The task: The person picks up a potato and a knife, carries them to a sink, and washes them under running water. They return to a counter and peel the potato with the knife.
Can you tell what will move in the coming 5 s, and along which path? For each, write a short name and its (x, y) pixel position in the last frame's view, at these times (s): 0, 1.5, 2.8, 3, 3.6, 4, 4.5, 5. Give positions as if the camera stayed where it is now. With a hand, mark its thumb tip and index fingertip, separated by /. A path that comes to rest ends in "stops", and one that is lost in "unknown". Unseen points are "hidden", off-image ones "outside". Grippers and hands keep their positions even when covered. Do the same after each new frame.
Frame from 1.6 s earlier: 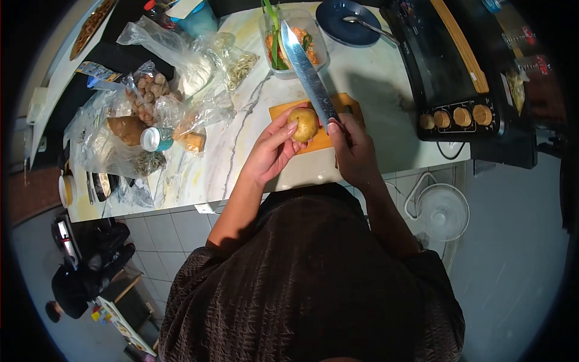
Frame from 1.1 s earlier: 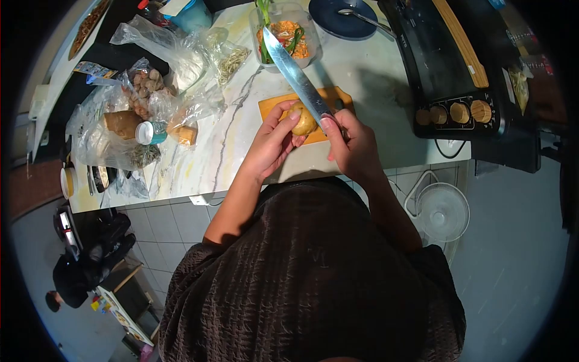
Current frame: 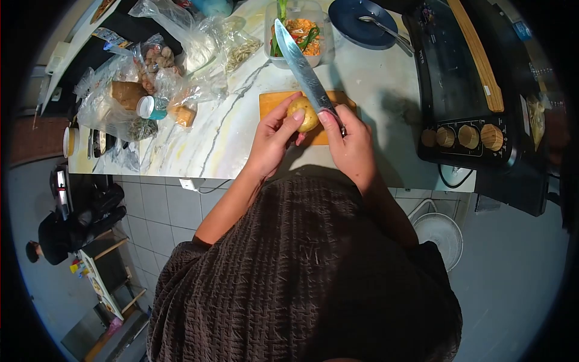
yellow potato: (303, 115) (313, 124) (306, 126) (308, 120) stops
large kitchen knife: (311, 85) (317, 92) (314, 90) (329, 88) (326, 88) (320, 88) (322, 84) (317, 85)
left hand: (300, 110)/(302, 94) (310, 120)/(309, 102) (303, 122)/(306, 107) (307, 122)/(302, 99) (307, 125)/(306, 100) stops

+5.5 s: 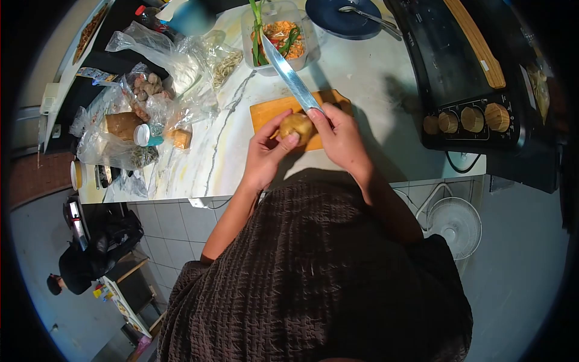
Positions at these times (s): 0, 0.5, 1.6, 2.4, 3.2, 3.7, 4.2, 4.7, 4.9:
left hand: (298, 134)/(292, 109) (305, 143)/(298, 115) (306, 145)/(298, 114) (303, 148)/(296, 117) (296, 140)/(288, 109) (298, 135)/(289, 109) (289, 133)/(287, 110) (298, 137)/(291, 111) (298, 139)/(291, 113)

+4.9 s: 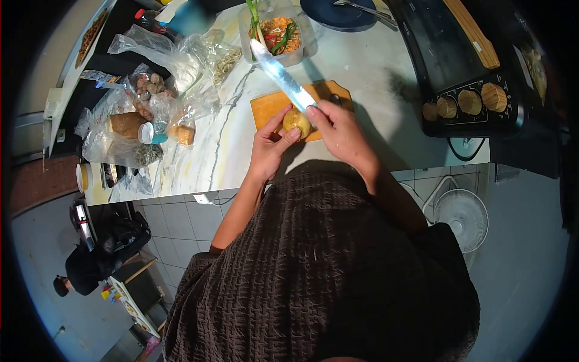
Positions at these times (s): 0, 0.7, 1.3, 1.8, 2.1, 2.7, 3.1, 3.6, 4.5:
left hand: (298, 129)/(291, 105) (294, 133)/(288, 112) (294, 132)/(289, 108) (292, 128)/(288, 106) (289, 124)/(287, 103) (284, 123)/(287, 102) (278, 117)/(292, 106) (276, 114)/(299, 112) (284, 122)/(293, 111)

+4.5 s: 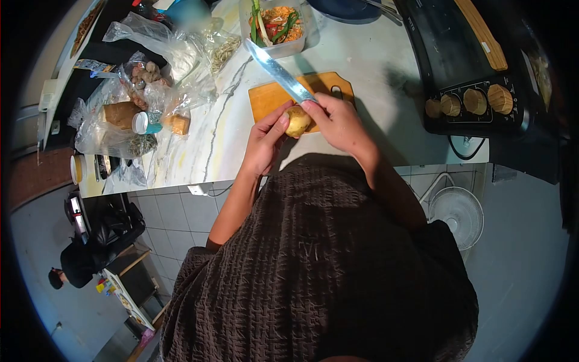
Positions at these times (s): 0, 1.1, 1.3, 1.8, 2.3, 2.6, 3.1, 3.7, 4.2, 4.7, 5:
yellow potato: (298, 121) (295, 114) (298, 116) (289, 114) (293, 109) (292, 105) (287, 107) stops
large kitchen knife: (295, 90) (297, 77) (298, 82) (295, 81) (291, 77) (292, 70) (279, 75) (284, 73) (286, 73) stops
left hand: (285, 114)/(295, 104) (279, 105)/(295, 96) (280, 108)/(292, 96) (283, 113)/(292, 98) (287, 109)/(289, 95) (285, 104)/(286, 93) (280, 107)/(279, 98) (280, 110)/(278, 98) (276, 109)/(275, 97) (269, 106)/(275, 93) (273, 110)/(278, 91)
right hand: (307, 103)/(311, 110) (308, 96)/(308, 102) (309, 96)/(312, 105) (313, 98)/(313, 108) (306, 98)/(312, 105) (307, 93)/(313, 100) (299, 98)/(306, 104) (299, 94)/(304, 100) (298, 95)/(302, 102) (302, 92)/(304, 99) (302, 93)/(304, 99)

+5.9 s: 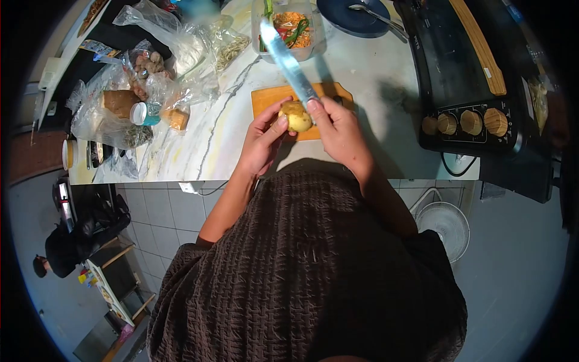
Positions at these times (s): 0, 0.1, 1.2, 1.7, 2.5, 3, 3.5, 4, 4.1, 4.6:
yellow potato: (296, 117) (292, 119) (294, 121) (292, 121) (284, 115) (291, 112) (292, 117) (290, 113) (290, 114) (291, 120)
large kitchen knife: (299, 83) (284, 97) (294, 86) (290, 91) (325, 87) (306, 82) (296, 87) (295, 83) (287, 88) (287, 90)
left hand: (285, 115)/(289, 97) (285, 114)/(289, 97) (292, 122)/(289, 103) (292, 122)/(290, 104) (267, 107)/(282, 98) (281, 110)/(289, 99) (281, 113)/(290, 101) (277, 111)/(289, 99) (278, 111)/(290, 99) (288, 119)/(289, 101)
right hand: (310, 102)/(310, 110) (306, 108)/(308, 114) (305, 107)/(308, 110) (306, 106)/(310, 113) (327, 103)/(325, 109) (319, 103)/(318, 107) (308, 106)/(313, 112) (306, 104)/(309, 112) (305, 106)/(310, 114) (302, 107)/(306, 112)

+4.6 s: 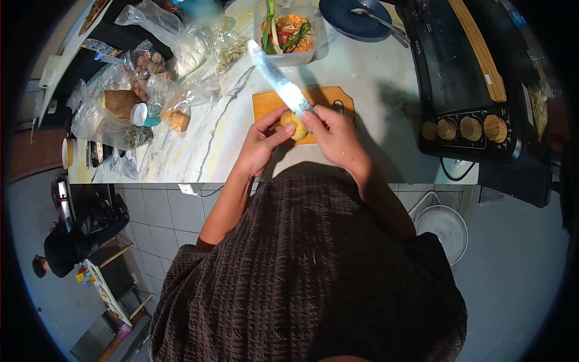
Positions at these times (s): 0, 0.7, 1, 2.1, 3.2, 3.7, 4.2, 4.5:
large kitchen knife: (291, 95) (290, 98) (293, 95) (301, 94) (294, 94) (301, 91) (318, 89) (306, 87)
right hand: (306, 112)/(309, 117) (306, 115)/(308, 121) (308, 112)/(310, 118) (309, 113)/(309, 118) (307, 113)/(308, 119) (309, 110)/(307, 117) (321, 105)/(317, 116) (318, 108)/(317, 119)

